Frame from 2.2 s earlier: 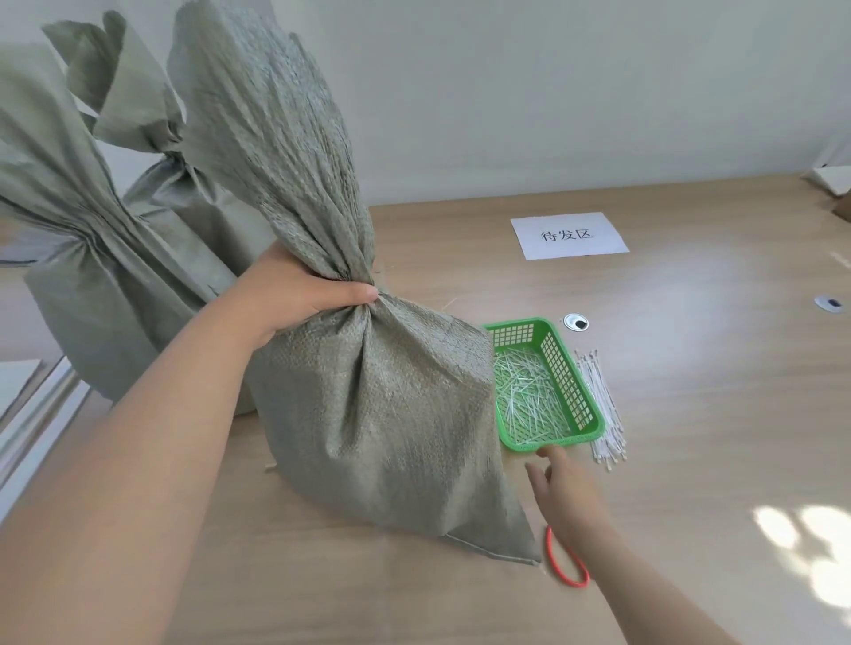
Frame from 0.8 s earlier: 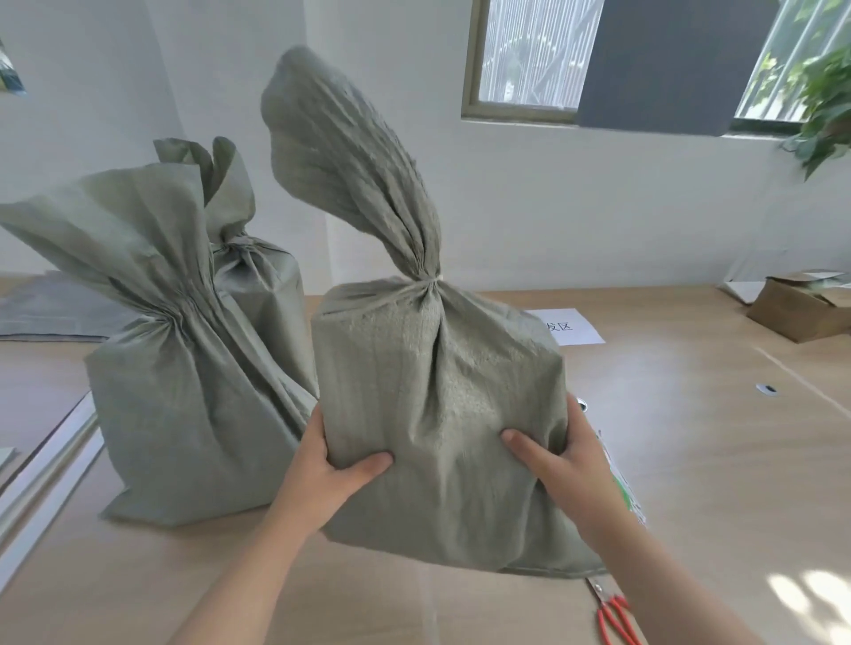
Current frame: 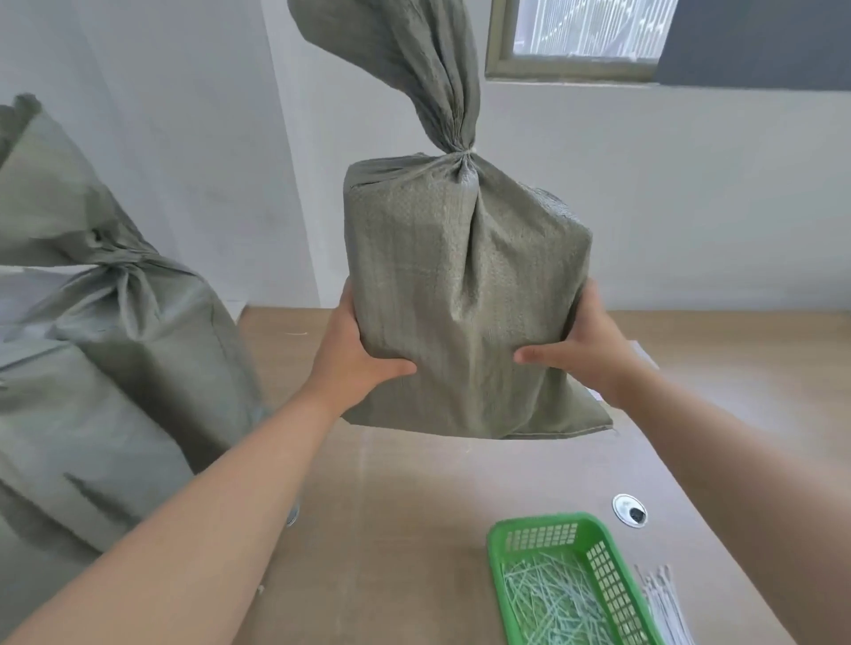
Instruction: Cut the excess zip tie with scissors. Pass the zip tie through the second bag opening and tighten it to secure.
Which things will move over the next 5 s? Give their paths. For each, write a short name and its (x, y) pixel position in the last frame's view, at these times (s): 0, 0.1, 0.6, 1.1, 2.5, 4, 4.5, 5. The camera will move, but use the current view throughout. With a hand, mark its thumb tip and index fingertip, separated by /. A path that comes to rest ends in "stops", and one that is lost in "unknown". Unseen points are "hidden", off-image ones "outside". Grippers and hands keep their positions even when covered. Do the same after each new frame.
grey-green woven sack with twisted top: (465, 286) (465, 292) (449, 315) (444, 315) (426, 309) stops
grey-green woven sack with flared top: (73, 459) (73, 459) (73, 459) (73, 459) (73, 459) (73, 459) (137, 496) (119, 499)
left hand: (414, 371)/(382, 285) (422, 363)/(389, 284) (422, 363)/(380, 307) (410, 368)/(371, 316) (415, 524)/(408, 490) outside outside outside
right hand: (515, 359)/(552, 279) (510, 352)/(542, 282) (486, 354)/(505, 307) (489, 352)/(530, 306) (491, 468)/(489, 471) outside outside outside

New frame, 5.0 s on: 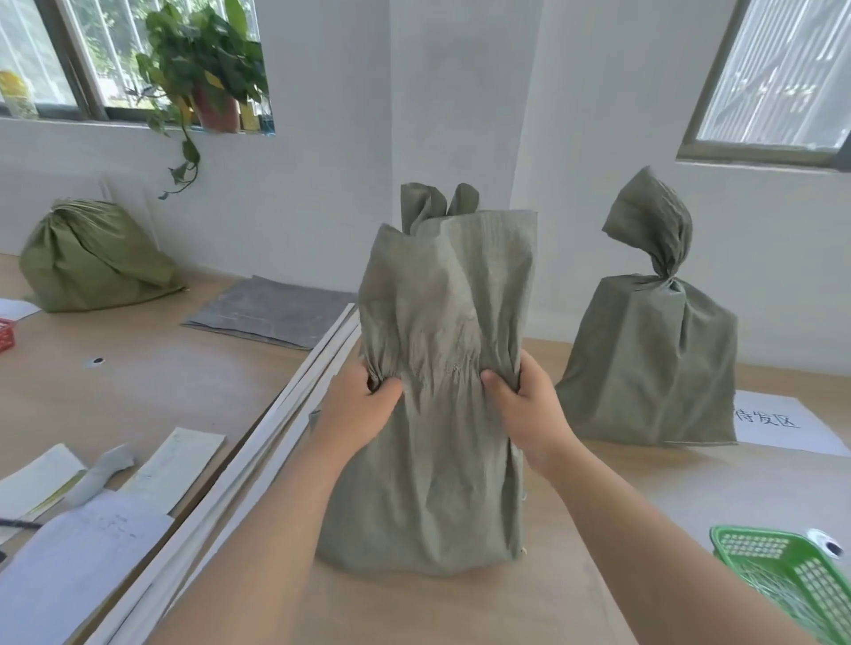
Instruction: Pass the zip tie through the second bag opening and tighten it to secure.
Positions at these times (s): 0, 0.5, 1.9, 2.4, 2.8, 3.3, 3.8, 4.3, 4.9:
grey-green woven sack with flared top: (428, 452) (524, 538) outside outside outside outside outside stops
left hand: (392, 385)/(381, 395) (541, 460)/(547, 439) outside outside outside outside outside outside outside
right hand: (488, 374)/(482, 363) (692, 455)/(695, 436) outside outside outside outside outside outside outside

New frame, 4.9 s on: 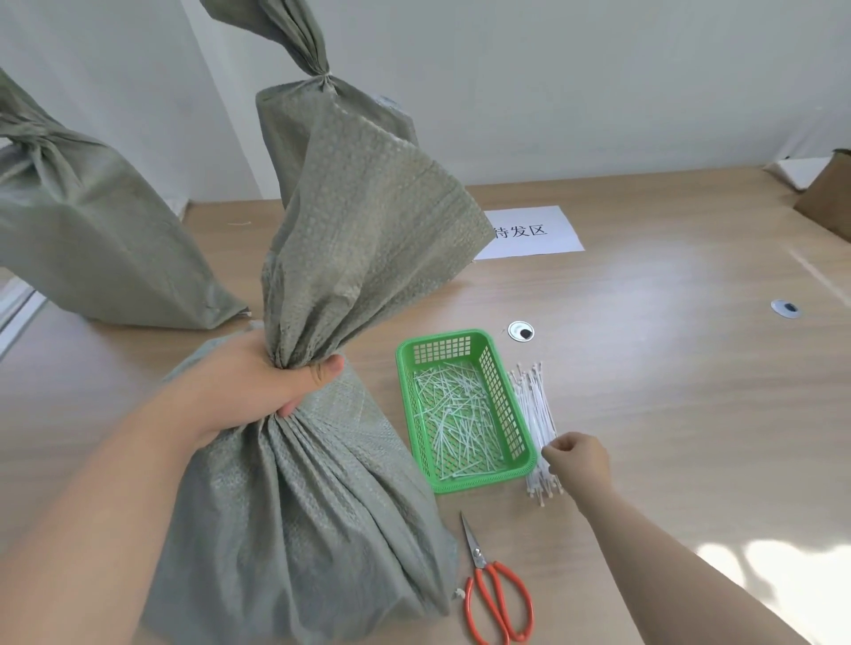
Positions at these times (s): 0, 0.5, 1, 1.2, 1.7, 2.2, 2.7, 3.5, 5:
grey-green woven sack with flared top: (306, 505) (281, 520) (258, 526) (252, 534) (254, 523) (236, 545) (233, 562) (251, 553) (244, 571)
white zip tie: (547, 448) (534, 393) (347, 355) (304, 359) (334, 331) (364, 303) (343, 344) hidden hidden
left hand: (347, 352)/(280, 401) (320, 355)/(307, 388) (295, 358)/(292, 365) (291, 348)/(285, 374) (294, 365)/(286, 387) (281, 354)/(264, 310) (274, 353)/(241, 337) (246, 383)/(212, 409) (259, 379)/(262, 386)
right hand: (551, 456)/(549, 460) (539, 408)/(529, 396) (355, 364)/(345, 372) (298, 362)/(302, 372) (310, 344)/(288, 359) (310, 344)/(303, 344) (269, 373)/(258, 367) (292, 388)/(286, 361) (169, 459)/(218, 447)

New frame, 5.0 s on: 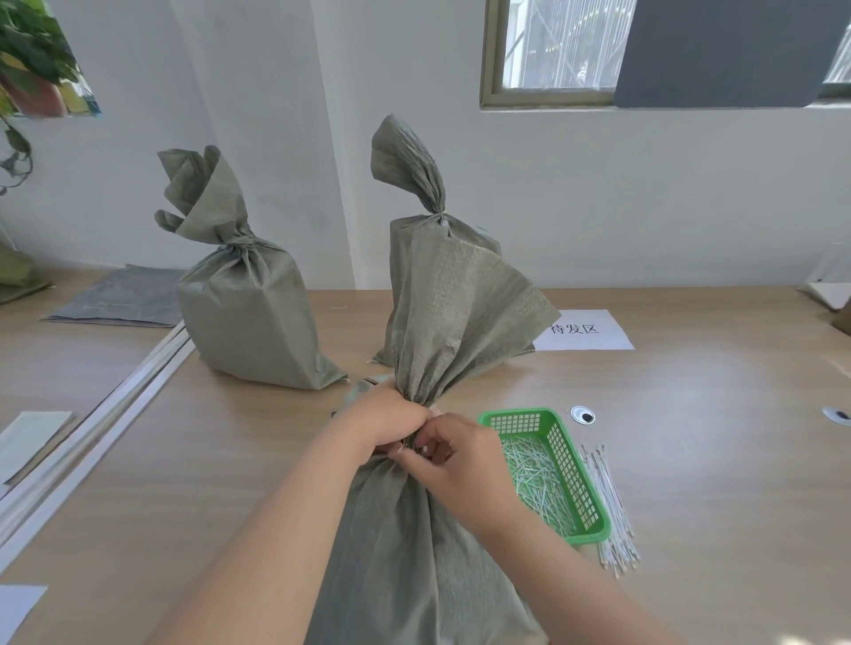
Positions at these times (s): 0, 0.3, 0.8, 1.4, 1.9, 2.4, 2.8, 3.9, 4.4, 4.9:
grey-green woven sack with flared top: (419, 552) (418, 549) (412, 541) (409, 546) (403, 543) stops
left hand: (433, 414)/(432, 419) (436, 410)/(429, 417) (440, 420)/(432, 424) (424, 428)/(428, 424) (424, 420)/(429, 410) (419, 425)/(419, 424) (414, 425)/(422, 416) (422, 423)/(421, 412) (422, 421)/(420, 408) (422, 428)/(417, 416)
right hand: (393, 455)/(419, 452) (422, 435)/(424, 450) (435, 432)/(444, 451) (434, 450)/(425, 438) (434, 420)/(425, 413) (431, 424)/(425, 417) (423, 421)/(420, 412) (424, 422)/(422, 414) (423, 421)/(418, 420) (429, 428)/(425, 437)

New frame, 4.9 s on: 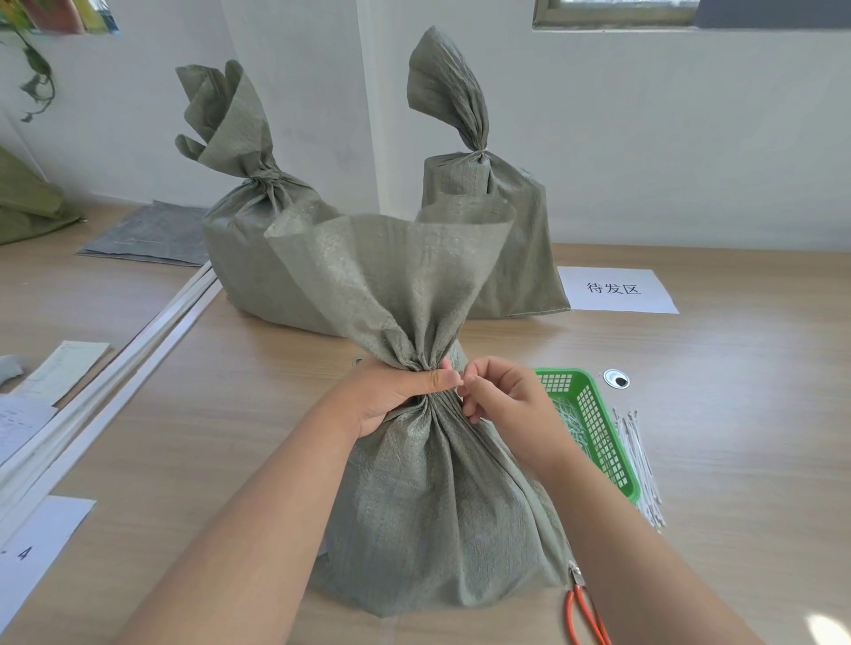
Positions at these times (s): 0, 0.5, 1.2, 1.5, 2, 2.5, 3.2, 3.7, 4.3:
red-handled scissors: (580, 598) (580, 598) (580, 598) (580, 598) (580, 598) (580, 598) (580, 598) (580, 598) (593, 610)
white zip tie: (461, 380) (462, 385) (463, 394) (471, 385) (464, 389) (456, 391) (466, 400) (470, 380) (470, 380)
left hand: (460, 382)/(453, 368) (465, 391)/(456, 392) (462, 402)/(465, 381) (472, 388)/(464, 376) (460, 389)/(457, 376) (451, 393)/(452, 381) (472, 400)/(462, 378) (454, 389)/(454, 376) (453, 386)/(454, 372)
right hand: (465, 382)/(461, 391) (465, 381)/(464, 395) (467, 390)/(461, 390) (490, 385)/(483, 392) (471, 385)/(464, 385) (474, 381)/(465, 389) (481, 398)/(505, 404) (506, 429)/(517, 392) (578, 588)/(583, 576)

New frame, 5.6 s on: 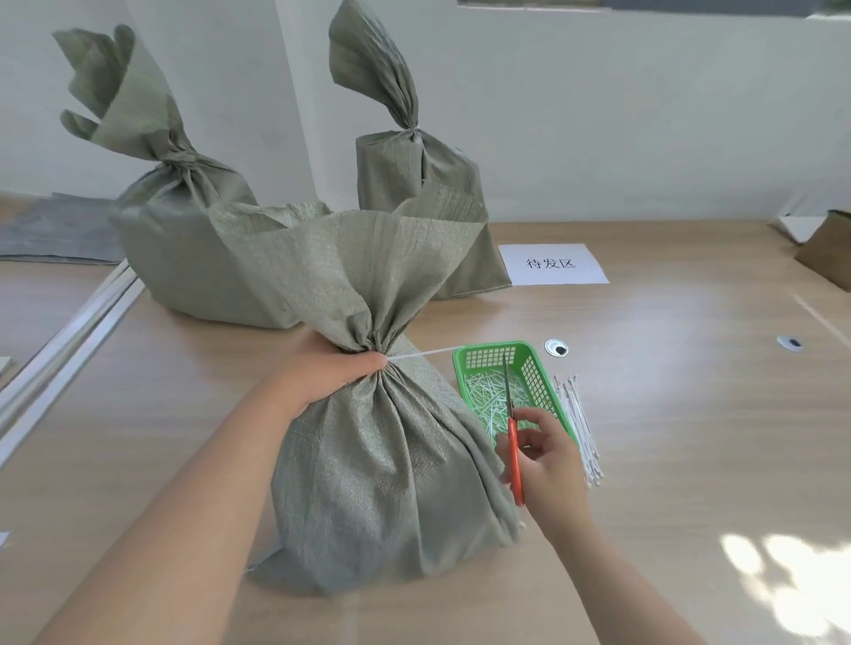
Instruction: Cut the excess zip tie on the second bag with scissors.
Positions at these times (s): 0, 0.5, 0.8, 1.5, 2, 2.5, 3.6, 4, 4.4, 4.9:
grey-green woven sack with flared top: (383, 465) (369, 469) (369, 470) (368, 472) (368, 472) (382, 465) (386, 463) (379, 466) (374, 463) (423, 430)
red-handled scissors: (513, 439) (431, 424) (424, 419) (407, 423) (419, 433) (527, 490) (536, 567) stops
left hand: (390, 358)/(383, 340) (387, 351)/(380, 327) (386, 352)/(383, 329) (387, 357)/(382, 334) (386, 360)/(382, 333) (385, 357)/(379, 328) (378, 362)/(351, 353) (284, 425)/(271, 388) (329, 488)/(320, 459) (383, 496)/(346, 428)
right hand: (498, 439)/(505, 421) (408, 415)/(430, 423) (399, 402)/(418, 419) (385, 402)/(399, 417) (396, 414)/(409, 428) (520, 482)/(531, 481) (543, 547)/(541, 539) (457, 440)/(462, 398) (415, 507)/(436, 417) (484, 471)/(497, 377)

